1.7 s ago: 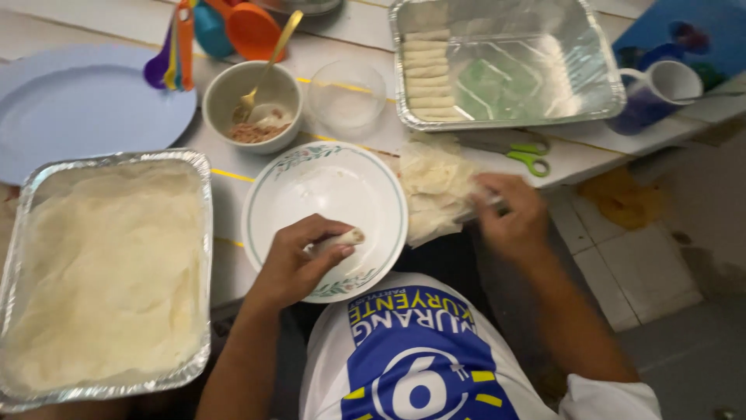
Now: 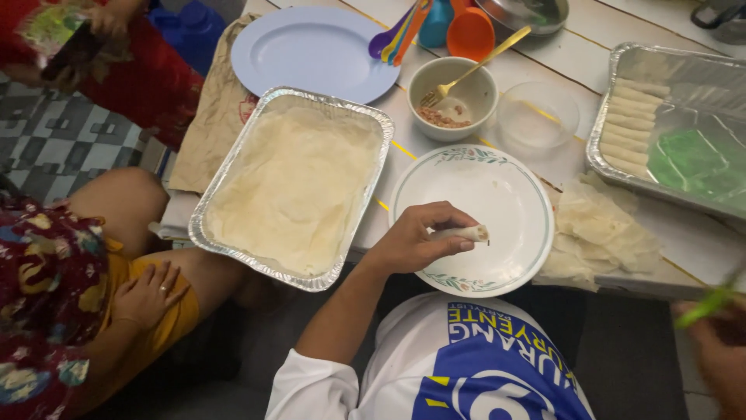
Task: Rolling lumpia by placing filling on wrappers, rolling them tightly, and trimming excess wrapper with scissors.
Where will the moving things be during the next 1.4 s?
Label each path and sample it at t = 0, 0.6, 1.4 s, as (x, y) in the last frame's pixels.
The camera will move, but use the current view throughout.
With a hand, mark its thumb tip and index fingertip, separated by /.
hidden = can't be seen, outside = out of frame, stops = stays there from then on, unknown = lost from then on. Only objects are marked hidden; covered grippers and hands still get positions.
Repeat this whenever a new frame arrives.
green-handled scissors: (713, 299) (521, 278) (489, 281)
rolled lumpia: (460, 234) (450, 235) (449, 247)
left hand: (473, 244)/(479, 228) (462, 247)/(468, 230) (463, 259)/(470, 247)
right hand: (677, 307)/(704, 293) (508, 321)/(515, 274) (490, 331)/(485, 293)

